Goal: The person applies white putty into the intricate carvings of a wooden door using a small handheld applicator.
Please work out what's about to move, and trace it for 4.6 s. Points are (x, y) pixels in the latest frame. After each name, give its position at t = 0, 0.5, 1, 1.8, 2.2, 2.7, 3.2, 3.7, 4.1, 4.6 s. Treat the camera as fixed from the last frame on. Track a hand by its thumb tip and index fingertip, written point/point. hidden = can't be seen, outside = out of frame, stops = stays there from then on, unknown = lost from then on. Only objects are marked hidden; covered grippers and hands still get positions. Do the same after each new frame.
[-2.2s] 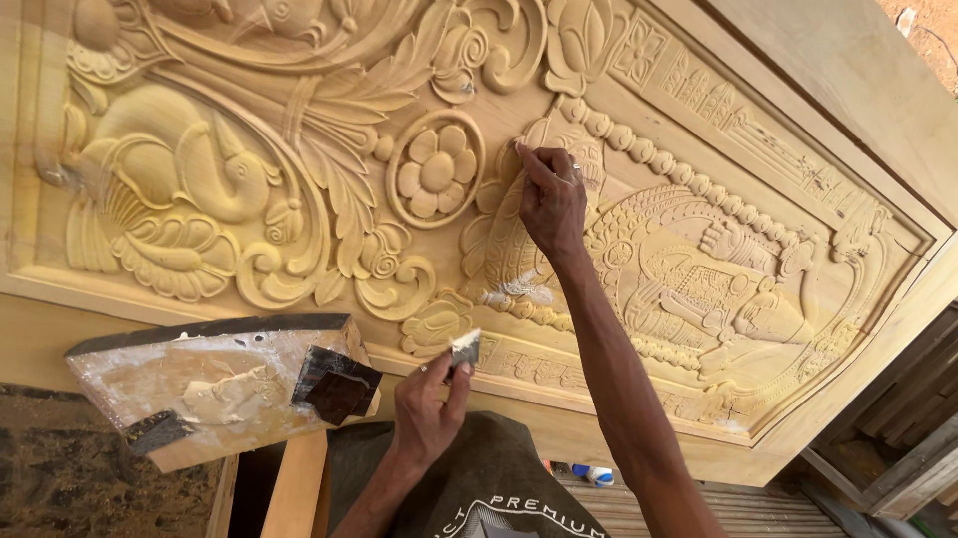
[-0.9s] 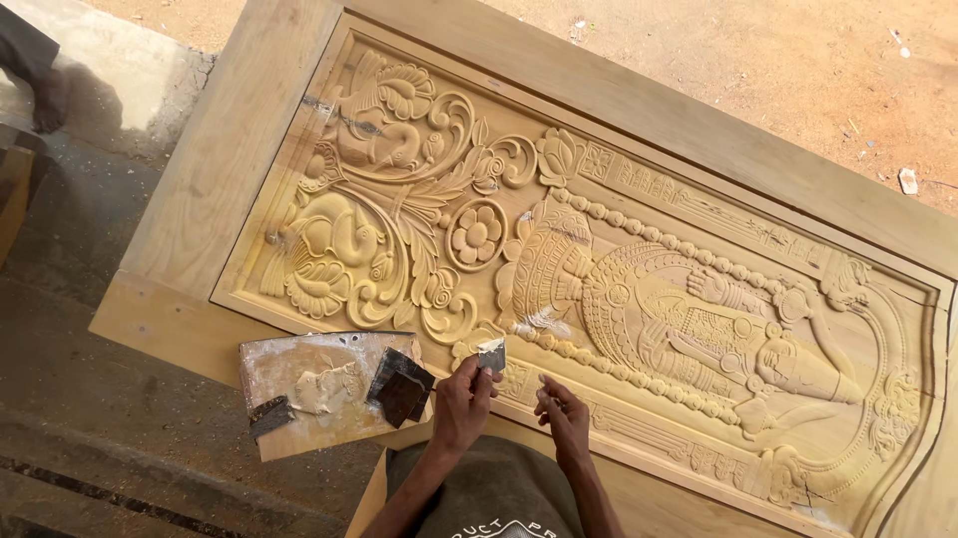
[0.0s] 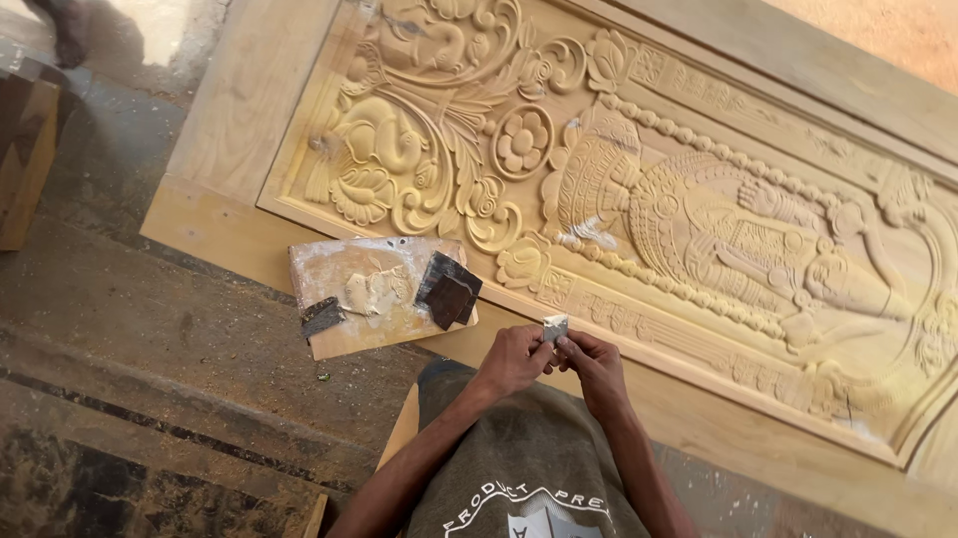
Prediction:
small metal putty scraper: (555, 329) (565, 349) (635, 349) (803, 409) (799, 407) (715, 384) (726, 387) (755, 335) (736, 107) (733, 100)
left hand: (552, 344)/(553, 350) (561, 365)/(563, 369) (634, 374)/(631, 378) (807, 430)/(797, 431) (805, 430)/(792, 434) (721, 408)/(711, 410) (725, 406)/(724, 372) (750, 352)/(735, 359) (739, 128)/(723, 136) (733, 105)/(720, 84)
right hand: (566, 342)/(555, 338) (568, 361)/(558, 355) (641, 369)/(631, 359) (808, 423)/(820, 397) (800, 419)/(803, 391) (724, 403)/(720, 372) (726, 410)/(720, 379) (783, 381)/(774, 356) (897, 304)/(885, 287) (920, 152)/(928, 140)

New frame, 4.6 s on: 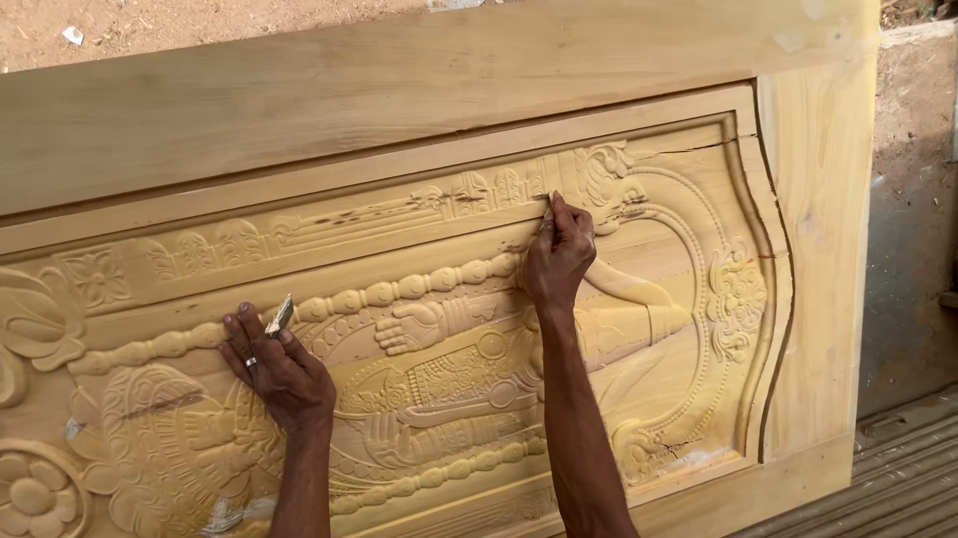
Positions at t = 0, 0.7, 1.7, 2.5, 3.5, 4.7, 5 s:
left hand: (282, 331)/(247, 308) (284, 325)/(248, 300) (282, 324)/(251, 300) (288, 326)/(257, 302) (288, 329)/(263, 309) (291, 340)/(280, 329) (291, 336)/(274, 324)
right hand: (550, 219)/(553, 194) (545, 221)/(545, 197) (473, 220)/(468, 204) (483, 224)/(462, 198) (494, 232)/(492, 208) (457, 272)/(444, 253) (505, 223)/(491, 202)

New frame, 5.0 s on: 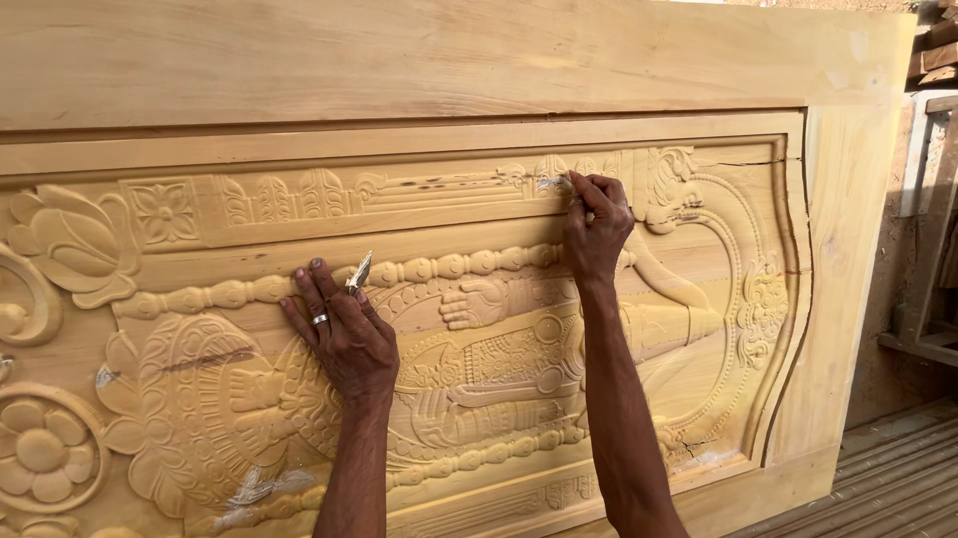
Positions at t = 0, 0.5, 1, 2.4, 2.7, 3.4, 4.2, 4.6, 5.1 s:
small metal putty scraper: (361, 272) (363, 267) (362, 267) (360, 256) (353, 242) (359, 237) (363, 240) (372, 240) (364, 237)
left hand: (359, 293)/(338, 277) (361, 289)/(344, 276) (359, 289)/(342, 276) (366, 276)/(324, 249) (354, 261)/(317, 231) (363, 251)/(326, 222) (372, 252)/(336, 228) (383, 251)/(338, 226) (375, 256)/(340, 236)
right hand: (584, 196)/(575, 173) (585, 199)/(573, 176) (585, 193)/(567, 173) (609, 240)/(603, 228) (586, 236)/(580, 216) (600, 179)/(593, 149) (728, 196)/(733, 176) (735, 158)/(743, 131) (730, 149)/(737, 118)

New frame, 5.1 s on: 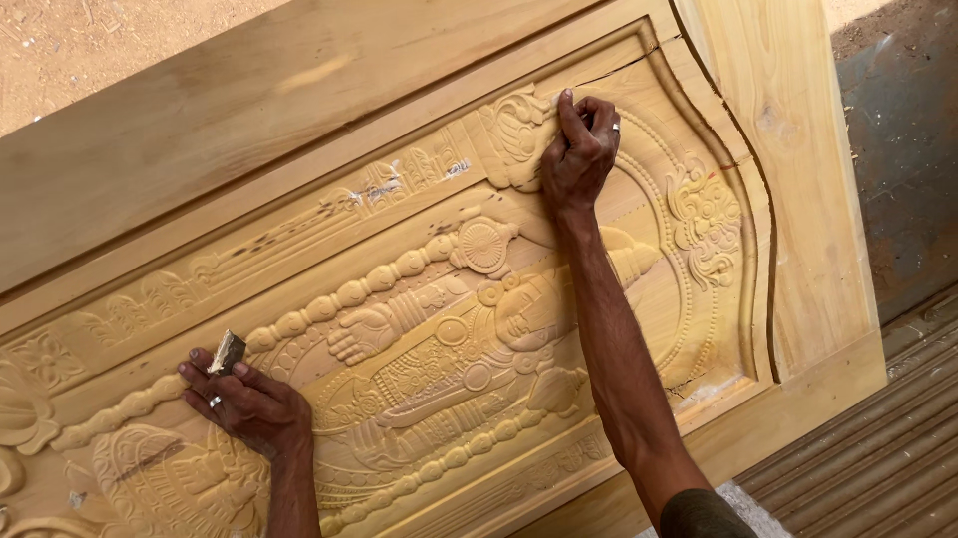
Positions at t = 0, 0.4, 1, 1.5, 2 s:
small metal putty scraper: (228, 353) (233, 360) (277, 522) outside outside
left hand: (241, 366)/(204, 360) (240, 373)/(194, 362) outside/(285, 519) outside outside
right hand: (571, 128)/(561, 96) (567, 139)/(543, 107) outside outside outside

